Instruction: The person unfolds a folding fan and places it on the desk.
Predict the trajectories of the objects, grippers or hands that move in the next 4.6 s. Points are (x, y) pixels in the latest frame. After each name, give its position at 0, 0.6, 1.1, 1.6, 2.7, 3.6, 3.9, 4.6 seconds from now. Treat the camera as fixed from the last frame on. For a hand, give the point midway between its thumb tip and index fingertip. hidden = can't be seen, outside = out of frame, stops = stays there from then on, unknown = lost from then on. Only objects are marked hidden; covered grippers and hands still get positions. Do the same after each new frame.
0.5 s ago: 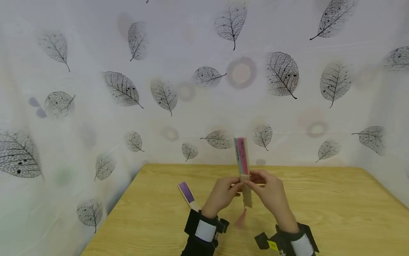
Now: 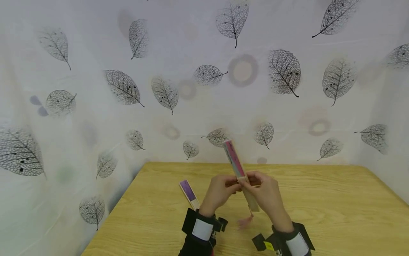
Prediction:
pink and white folding fan: (241, 176) (243, 176) (243, 176) (242, 173) (244, 168) (244, 166) (245, 164) (245, 161)
left hand: (244, 183) (243, 183) (243, 183) (242, 182) (240, 182) (238, 181) (237, 180) (234, 177)
right hand: (241, 179) (242, 178) (244, 178) (244, 177) (249, 176) (252, 176) (255, 174) (258, 174)

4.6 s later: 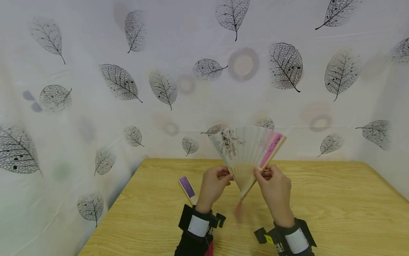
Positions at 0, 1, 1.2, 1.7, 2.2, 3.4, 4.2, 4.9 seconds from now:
pink and white folding fan: (245, 158) (246, 156) (246, 156) (246, 155) (246, 153) (246, 150) (245, 148) (244, 146)
left hand: (234, 174) (232, 171) (232, 171) (230, 171) (230, 170) (226, 168) (224, 167) (223, 165)

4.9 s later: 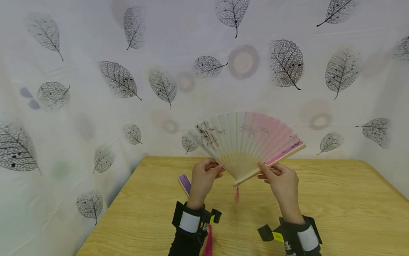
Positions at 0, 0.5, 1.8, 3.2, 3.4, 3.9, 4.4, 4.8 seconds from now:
pink and white folding fan: (243, 144) (243, 143) (241, 138) (238, 129) (238, 129) (238, 127) (258, 137) (285, 163)
left hand: (222, 163) (220, 162) (218, 161) (214, 156) (213, 156) (213, 156) (234, 165) (262, 185)
right hand: (261, 165) (261, 165) (263, 163) (266, 162) (266, 162) (269, 163) (288, 165) (317, 183)

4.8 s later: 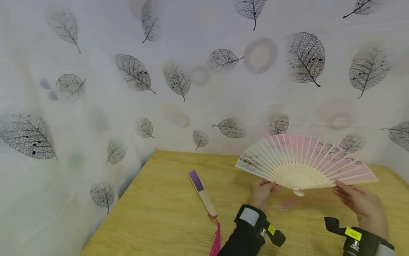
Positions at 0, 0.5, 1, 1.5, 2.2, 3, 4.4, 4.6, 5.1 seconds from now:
pink and white folding fan: (302, 161) (303, 180) (304, 179) (311, 178) stops
purple folding fan: (203, 193) (203, 193) (203, 193) (203, 193) (211, 191) (267, 143) (296, 144) (294, 144) (293, 141)
right hand: (336, 183) (337, 197) (338, 183) (251, 180) (213, 209) (246, 174) (263, 171) stops

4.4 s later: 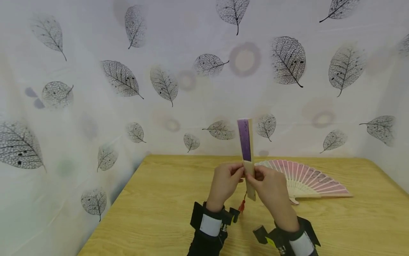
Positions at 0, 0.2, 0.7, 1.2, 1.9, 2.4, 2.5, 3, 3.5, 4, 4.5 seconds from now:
purple folding fan: (247, 160) (248, 159) (247, 158) (248, 156) (248, 154) (247, 153) (248, 153) (247, 152) stops
right hand: (248, 173) (248, 172) (249, 172) (249, 171) (249, 171) (251, 170) (251, 170) (252, 169) stops

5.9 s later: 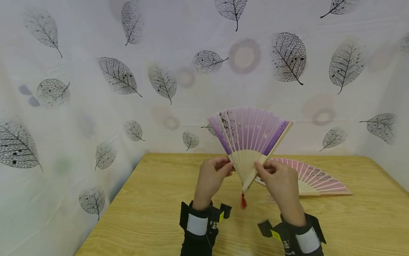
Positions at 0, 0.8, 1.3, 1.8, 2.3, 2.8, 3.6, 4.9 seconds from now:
purple folding fan: (247, 145) (247, 141) (246, 139) (246, 137) (245, 135) (244, 133) (243, 130) (241, 126)
left hand: (233, 162) (229, 159) (228, 158) (226, 156) (224, 156) (222, 154) (219, 152) (217, 150)
right hand: (258, 168) (257, 166) (259, 166) (260, 165) (260, 164) (261, 163) stops

